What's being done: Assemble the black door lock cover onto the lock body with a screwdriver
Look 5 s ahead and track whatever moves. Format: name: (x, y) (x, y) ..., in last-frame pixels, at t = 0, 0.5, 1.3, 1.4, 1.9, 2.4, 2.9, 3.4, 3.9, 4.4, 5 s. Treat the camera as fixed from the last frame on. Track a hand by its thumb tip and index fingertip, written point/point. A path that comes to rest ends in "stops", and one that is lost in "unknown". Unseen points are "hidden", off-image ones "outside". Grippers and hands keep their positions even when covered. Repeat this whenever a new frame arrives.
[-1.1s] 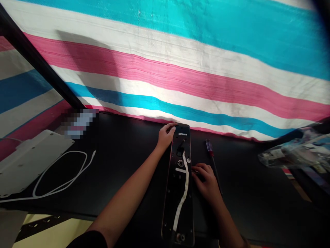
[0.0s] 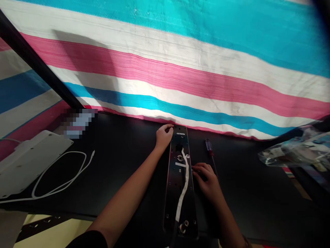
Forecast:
black door lock with cover plate: (180, 174) (180, 175) (179, 177) (179, 178) (179, 177) (180, 178) (181, 176) (176, 175) (178, 176) (177, 178) (178, 180)
screwdriver with clear purple and red handle: (212, 160) (212, 160) (212, 160) (212, 160) (212, 160) (210, 158) (217, 176) (224, 172) (223, 169) (205, 144) (203, 149)
left hand: (173, 129)/(175, 127) (173, 128)/(175, 127) (172, 127)/(173, 125) (172, 126)/(173, 125) (173, 126)/(173, 125) (175, 126)/(173, 125) (174, 126)/(169, 122) (166, 157)/(165, 153) (173, 164)/(172, 153) (173, 167)/(170, 155) (175, 170)/(174, 159)
right hand: (194, 172)/(191, 169) (193, 172)/(191, 169) (193, 172)/(191, 168) (193, 172)/(191, 168) (194, 172)/(193, 167) (208, 165)/(212, 171) (190, 167)/(188, 165) (200, 165)/(194, 163) (200, 164)/(193, 161) (191, 150)/(185, 152) (190, 154)/(183, 155)

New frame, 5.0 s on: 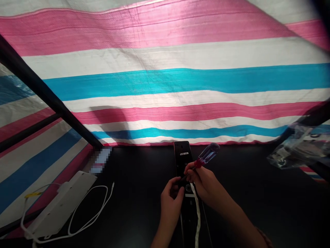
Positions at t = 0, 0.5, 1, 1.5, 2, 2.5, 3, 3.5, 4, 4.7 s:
screwdriver with clear purple and red handle: (197, 165) (181, 180) (191, 172) (191, 173) (191, 173) (182, 167) (184, 165) (182, 168) (182, 172) (179, 170)
right hand: (190, 171)/(185, 173) (182, 182)/(179, 182) (187, 179)/(182, 178) (188, 180)/(181, 178) (187, 179)/(181, 178) (178, 173)/(175, 174) (181, 172)/(177, 173) (178, 173)/(177, 175) (179, 175)/(177, 178) (176, 175)/(176, 177)

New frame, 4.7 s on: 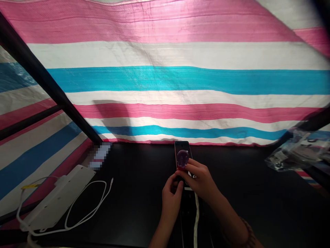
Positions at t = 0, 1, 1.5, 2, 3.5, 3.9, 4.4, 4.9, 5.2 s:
screwdriver with clear purple and red handle: (181, 167) (193, 163) (233, 152) (206, 135) (197, 122) (195, 123) (196, 126) (199, 128) (207, 127)
left hand: (182, 181)/(180, 174) (180, 181)/(178, 172) (164, 176)/(165, 174) (185, 191)/(177, 175) (184, 197)/(177, 179) stops
right hand: (178, 171)/(178, 173) (184, 170)/(184, 172) (211, 151)/(208, 152) (197, 137)/(195, 138) (192, 130)/(192, 127) (192, 131)/(193, 126) (193, 133)/(193, 129) (194, 133)/(192, 131) (200, 134)/(197, 129)

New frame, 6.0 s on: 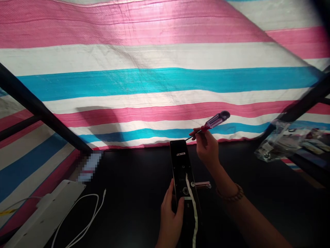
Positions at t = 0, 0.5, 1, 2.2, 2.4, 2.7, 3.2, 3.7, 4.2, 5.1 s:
screwdriver with clear purple and red handle: (205, 128) (200, 129) (202, 130) (191, 122) (192, 124) (194, 124) (195, 124) (194, 124) stops
right hand: (196, 135)/(193, 131) (193, 136)/(189, 132) (194, 136)/(190, 133) (188, 129)/(183, 128) (189, 130)/(183, 127) (192, 130)/(185, 126) (192, 131)/(185, 127) (191, 131)/(184, 128) (191, 132)/(184, 128) (189, 130)/(182, 127)

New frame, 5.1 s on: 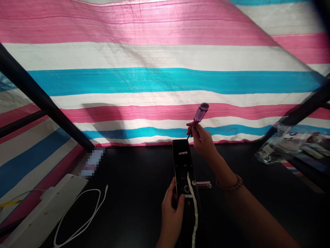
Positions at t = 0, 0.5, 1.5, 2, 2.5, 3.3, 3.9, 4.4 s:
screwdriver with clear purple and red handle: (195, 123) (187, 121) (196, 125) (190, 140) (185, 140) (187, 139) (187, 142) (190, 141)
left hand: (181, 194)/(175, 179) (182, 194)/(175, 179) (181, 194)/(175, 179) (182, 194)/(175, 179) (183, 197)/(175, 180) (185, 202)/(176, 181) stops
right hand: (192, 129)/(186, 126) (185, 127)/(183, 128) (194, 130)/(189, 129) (187, 140)/(186, 141) (187, 142)/(187, 144) (187, 143)/(190, 146) (190, 146)/(191, 148) (189, 144)/(191, 144)

